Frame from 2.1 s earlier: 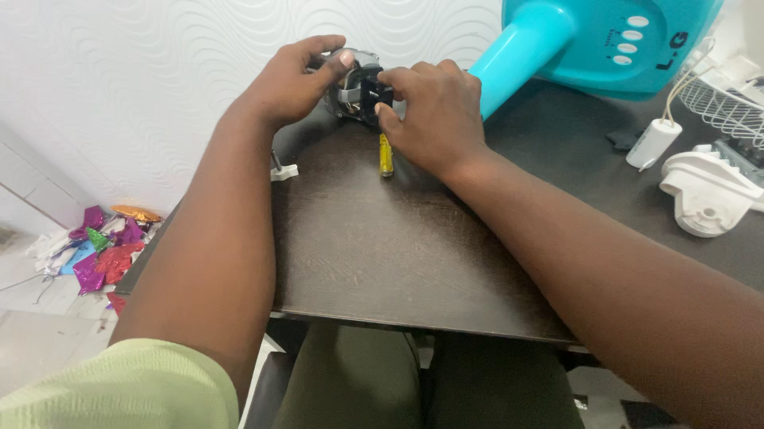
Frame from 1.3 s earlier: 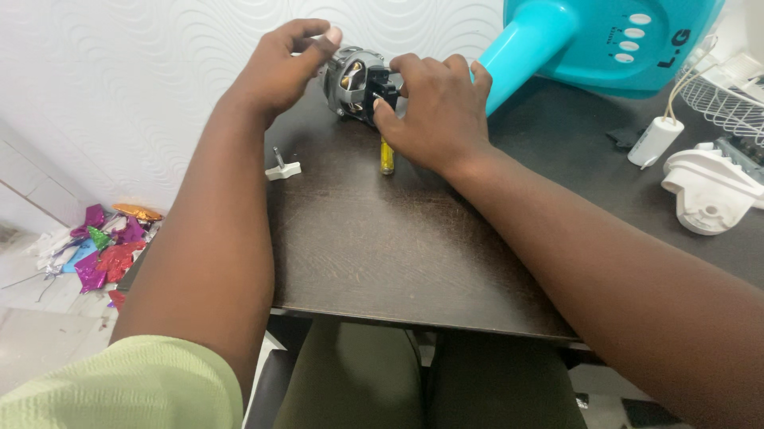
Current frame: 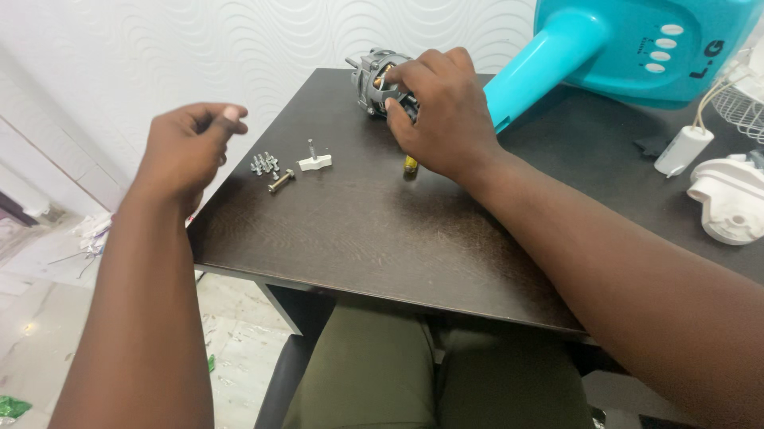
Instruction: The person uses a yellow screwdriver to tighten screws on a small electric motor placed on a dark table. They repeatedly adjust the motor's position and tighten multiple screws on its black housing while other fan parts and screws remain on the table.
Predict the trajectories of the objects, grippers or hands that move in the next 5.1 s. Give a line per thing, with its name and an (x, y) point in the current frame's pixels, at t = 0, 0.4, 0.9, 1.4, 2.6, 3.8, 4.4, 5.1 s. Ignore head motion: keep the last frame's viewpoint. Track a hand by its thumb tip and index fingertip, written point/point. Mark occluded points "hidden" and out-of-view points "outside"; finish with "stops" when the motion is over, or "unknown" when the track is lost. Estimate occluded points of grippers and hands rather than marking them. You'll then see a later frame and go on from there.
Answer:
small silver screw: hidden hidden hidden hidden hidden (258, 145) (259, 145) (314, 115)
left hand: (241, 116)/(245, 119) (244, 141)/(249, 139) (249, 149)/(258, 158) (251, 156)/(253, 161) (250, 154)/(250, 162) (251, 134)/(255, 144) (251, 135)/(255, 141) (311, 107)/(309, 115)
right hand: (392, 104)/(392, 81) (361, 141)/(358, 127) (363, 146)/(363, 137) (362, 145)/(364, 140) (362, 143)/(366, 141) (366, 139)/(368, 133) (366, 137)/(365, 129) (360, 137)/(367, 125)

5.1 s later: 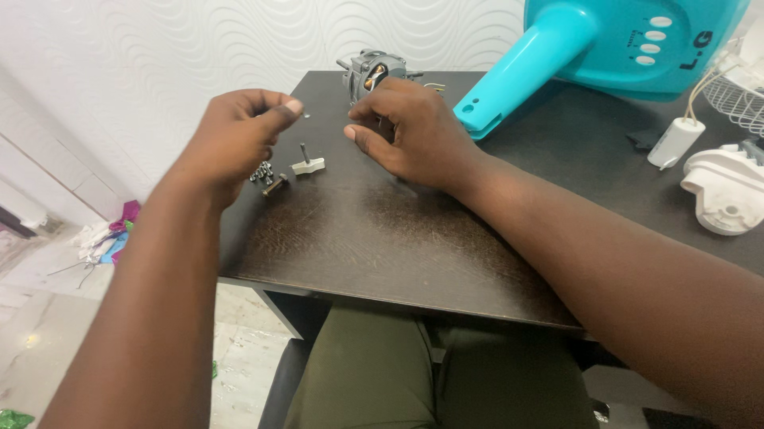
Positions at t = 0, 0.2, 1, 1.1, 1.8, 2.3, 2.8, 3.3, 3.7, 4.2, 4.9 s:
small electric motor with black housing: (376, 75) (376, 75) (393, 87) (396, 87) (394, 82) (392, 83) (389, 81) (389, 80) (388, 78) stops
small silver screw: (304, 114) (333, 114) (384, 65) hidden hidden hidden hidden hidden hidden hidden hidden
left hand: (300, 106)/(299, 115) (333, 102)/(330, 111) (379, 51)/(369, 57) (386, 62)/(375, 60) (387, 100)/(377, 81) (384, 91)/(378, 80) (386, 76)/(378, 70) (408, 100)/(375, 72) (400, 99)/(372, 70) (410, 90)/(371, 71) (406, 79)/(373, 67)
right hand: (351, 134)/(357, 122) (348, 127)/(356, 112) (414, 74)/(422, 66) (424, 72)/(425, 64) (430, 89)/(425, 85) (414, 92)/(418, 89) (411, 85)/(408, 81) (417, 85)/(412, 78) (417, 84)/(414, 75) (416, 83)/(414, 77) (407, 83)/(418, 92)

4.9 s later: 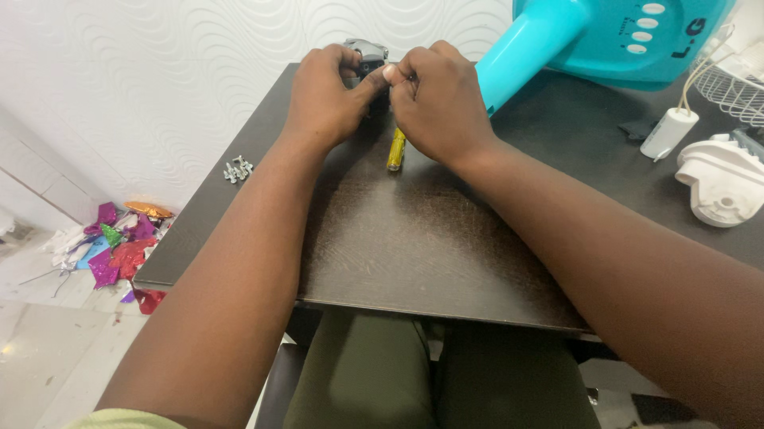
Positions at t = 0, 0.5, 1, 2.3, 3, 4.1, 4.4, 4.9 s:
left hand: (390, 71)/(355, 58) (389, 74)/(358, 71) (388, 60)/(361, 70) (392, 76)/(352, 63) (381, 57)/(354, 58) (377, 50)/(355, 59) stops
right hand: (391, 74)/(403, 84) (384, 100)/(397, 94) (388, 93)/(397, 85) (396, 83)/(400, 86) (380, 93)/(393, 70) (379, 89)/(396, 76) stops

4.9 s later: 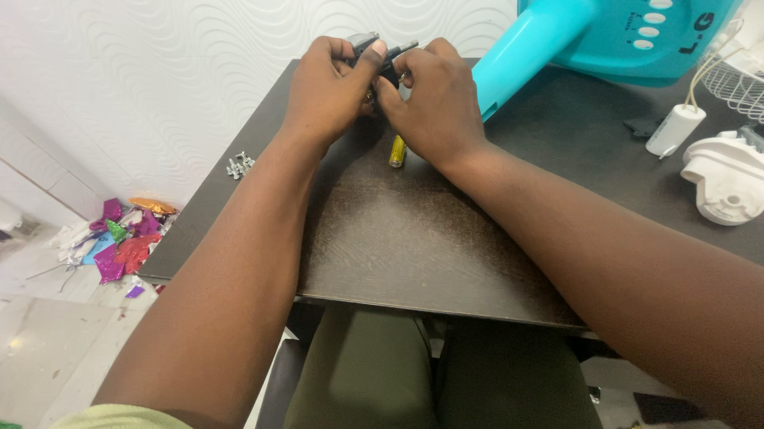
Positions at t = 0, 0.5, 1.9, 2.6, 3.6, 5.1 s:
yellow screwdriver: (399, 148) (399, 148) (399, 148) (399, 148) (399, 148) (408, 66)
left hand: (377, 49)/(356, 55) (383, 53)/(357, 60) (389, 58)/(364, 64) (388, 68)/(366, 68) (385, 55)/(359, 59) (388, 69)/(354, 65)
right hand: (381, 83)/(398, 74) (399, 58)/(394, 47) (384, 54)/(381, 43) (383, 62)/(380, 47) (390, 125)/(423, 138) (409, 80)/(430, 63)

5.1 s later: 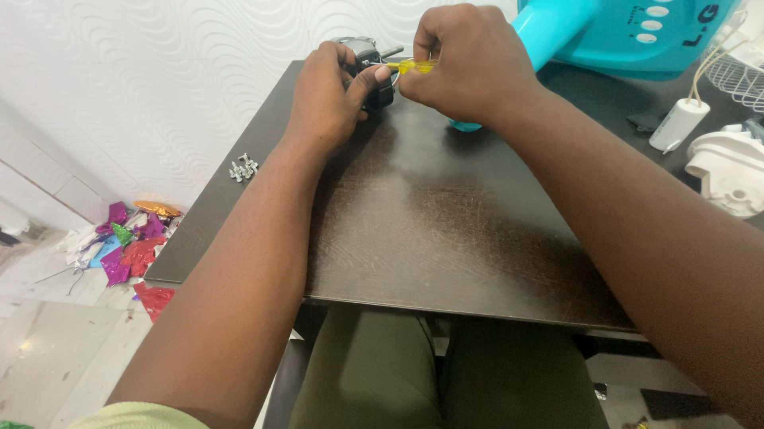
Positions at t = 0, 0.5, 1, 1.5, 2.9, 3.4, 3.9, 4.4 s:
yellow screwdriver: (407, 67) (393, 64) (403, 63) (402, 64) (401, 60) (391, 61) (400, 65) (400, 65)
left hand: (388, 69)/(354, 66) (388, 71)/(354, 66) (385, 74)/(353, 68) (404, 108)/(351, 62) (397, 105)/(350, 66) stops
right hand: (410, 80)/(430, 62) (401, 53)/(420, 60) (402, 71)/(415, 53) (397, 65)/(415, 63) (396, 61)/(422, 54) (396, 66)/(425, 68) (395, 78)/(421, 53) (396, 74)/(416, 56)

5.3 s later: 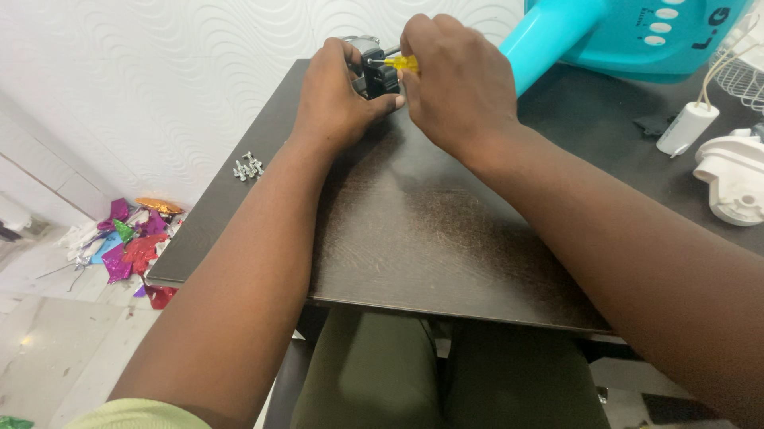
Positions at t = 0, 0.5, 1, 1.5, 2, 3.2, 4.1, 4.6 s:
small electric motor with black housing: (372, 69) (372, 68) (373, 70) (372, 71) (372, 69) (369, 68) (345, 57) (346, 57)
small silver screw: (370, 61) (368, 62) (370, 64) (370, 63) (370, 62) (364, 61) (335, 54) (335, 52)
left hand: (400, 102)/(355, 64) (400, 102)/(354, 65) (400, 105)/(354, 66) (400, 105)/(355, 66) (399, 106)/(355, 67) (396, 105)/(347, 62) (373, 61)/(327, 65) (372, 56)/(330, 64)
right hand: (403, 73)/(417, 56) (396, 71)/(420, 57) (392, 65)/(422, 59) (394, 70)/(423, 63) (391, 69)/(422, 71) (411, 68)/(436, 61) (405, 70)/(429, 66) (402, 75)/(424, 69)

